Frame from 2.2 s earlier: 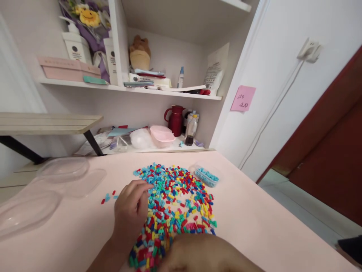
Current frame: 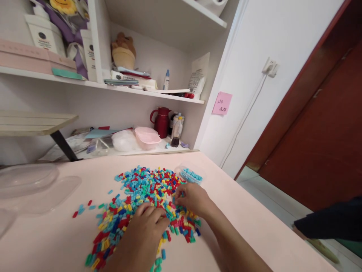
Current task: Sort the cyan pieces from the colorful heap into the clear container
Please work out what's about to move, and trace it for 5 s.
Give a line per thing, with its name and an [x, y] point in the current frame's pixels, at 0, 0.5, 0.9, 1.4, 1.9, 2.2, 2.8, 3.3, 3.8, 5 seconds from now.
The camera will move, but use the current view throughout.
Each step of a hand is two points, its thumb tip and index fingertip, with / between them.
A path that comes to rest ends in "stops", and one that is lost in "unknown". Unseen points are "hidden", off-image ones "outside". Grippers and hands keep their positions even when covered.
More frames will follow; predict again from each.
small cyan piece: hidden hidden [164, 198] [160, 205] [165, 201] [180, 174] hidden hidden hidden hidden
small cyan piece: hidden hidden hidden hidden hidden hidden hidden hidden [161, 205] [154, 200]
left hand: [159, 228]/[170, 229] [159, 227]/[169, 228] [157, 207]/[160, 192] [158, 208]/[162, 202] [158, 209]/[166, 199] [156, 208]/[160, 198] [152, 206]/[159, 200] [147, 201]/[148, 187] [153, 207]/[162, 200] [142, 202]/[149, 200]
right hand: [178, 201]/[176, 201] [177, 203]/[175, 201] [163, 200]/[166, 200] [161, 203]/[163, 204] [158, 210]/[161, 207] [180, 176]/[181, 178] [195, 164]/[185, 166] [179, 173]/[159, 181] [175, 179]/[155, 183] [159, 201]/[154, 202]

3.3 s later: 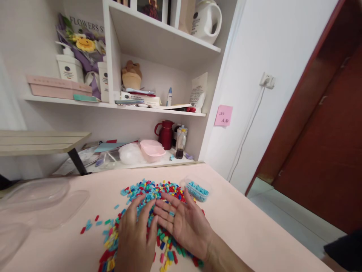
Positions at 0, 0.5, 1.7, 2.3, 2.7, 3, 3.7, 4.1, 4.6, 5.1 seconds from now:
small cyan piece: hidden [167, 221] [160, 216] [164, 218] [163, 218] [164, 213] hidden hidden hidden hidden
left hand: [153, 217]/[154, 202] [159, 223]/[167, 216] [149, 218]/[155, 216] [156, 221]/[162, 220] [155, 223]/[163, 220] [153, 222]/[163, 220] [149, 217]/[152, 212] [151, 216]/[154, 211] [152, 218]/[156, 212] [153, 217]/[157, 213]
right hand: [184, 188]/[164, 196] [180, 193]/[161, 197] [165, 217]/[160, 217] [164, 222]/[164, 219] [163, 222]/[164, 218] [166, 213]/[165, 215] [196, 183]/[190, 180] [178, 209]/[173, 208] [177, 221]/[172, 218] [179, 223]/[174, 222]

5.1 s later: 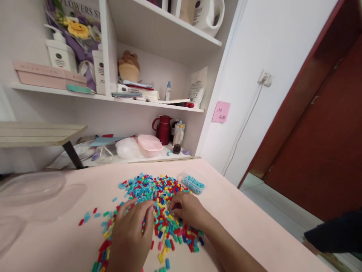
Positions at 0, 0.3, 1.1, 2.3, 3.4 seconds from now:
left hand: [151, 209]/[155, 205] [156, 214]/[164, 208] [159, 213]/[161, 208] [159, 211]/[158, 207] [145, 205]/[145, 199]
right hand: [176, 215]/[172, 214] [165, 209]/[168, 207] [163, 208]/[165, 205] [161, 211]/[161, 207] [191, 179]/[187, 175]

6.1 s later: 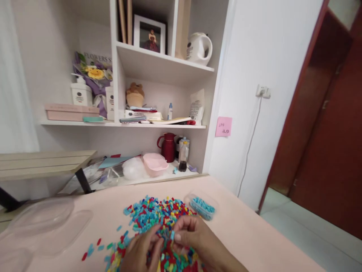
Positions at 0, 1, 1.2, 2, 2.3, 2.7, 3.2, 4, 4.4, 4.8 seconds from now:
small cyan piece: [173, 236] [168, 240] [166, 238] [183, 223] hidden hidden hidden hidden hidden hidden
heap of colorful plastic pieces: [157, 234] [157, 234] [157, 234] [157, 234] [157, 234] [157, 234] [154, 257] [160, 251] [157, 249] [157, 249]
left hand: [159, 242]/[159, 227] [166, 245]/[170, 237] [162, 242]/[167, 234] [157, 242]/[167, 228] [134, 228]/[140, 218] [117, 219]/[120, 212] [96, 232]/[97, 225] [141, 223]/[144, 219] [161, 249]/[168, 240] [148, 234]/[151, 228]
right hand: [173, 238]/[175, 237] [171, 239]/[170, 241] [170, 244]/[168, 241] [182, 221]/[185, 221] [212, 196]/[209, 190] [197, 205]/[193, 207] outside [170, 243]/[162, 241] [168, 241]/[162, 244] [168, 240]/[165, 245]

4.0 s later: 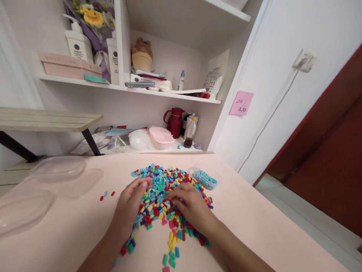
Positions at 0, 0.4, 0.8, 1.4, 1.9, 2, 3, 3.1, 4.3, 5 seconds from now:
left hand: [147, 182]/[150, 180] [166, 204]/[173, 198] [153, 191]/[156, 187] [157, 194]/[162, 191] [162, 200]/[167, 194] [163, 200]/[167, 195] [164, 199]/[167, 196] stops
right hand: [173, 200]/[166, 198] [171, 199]/[165, 201] [171, 198]/[168, 202] [170, 202]/[166, 205] [168, 196]/[168, 197] [168, 197]/[167, 198] [169, 194]/[170, 194] [169, 194]/[170, 193] [170, 195]/[168, 195] [168, 198]/[168, 193]

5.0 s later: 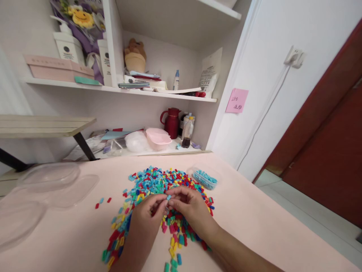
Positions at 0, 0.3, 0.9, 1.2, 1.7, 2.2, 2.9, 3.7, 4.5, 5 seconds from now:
small cyan piece: [169, 198] [170, 198] [170, 202] [169, 200] [207, 165] hidden hidden hidden hidden hidden
left hand: [165, 202]/[167, 199] [165, 203]/[168, 198] [166, 203]/[167, 203] [162, 202]/[164, 202] [143, 194]/[146, 188] [100, 185]/[99, 180] [109, 193]/[109, 188] [152, 197]/[158, 194] [157, 203]/[164, 196] [156, 202]/[163, 195]
right hand: [168, 202]/[167, 196] [170, 200]/[171, 198] [174, 201]/[169, 202] [171, 201]/[168, 201] [212, 167]/[209, 166] [180, 192]/[173, 192] [165, 214]/[156, 204] [177, 198]/[170, 196] [169, 207]/[168, 210] [171, 206]/[165, 203]

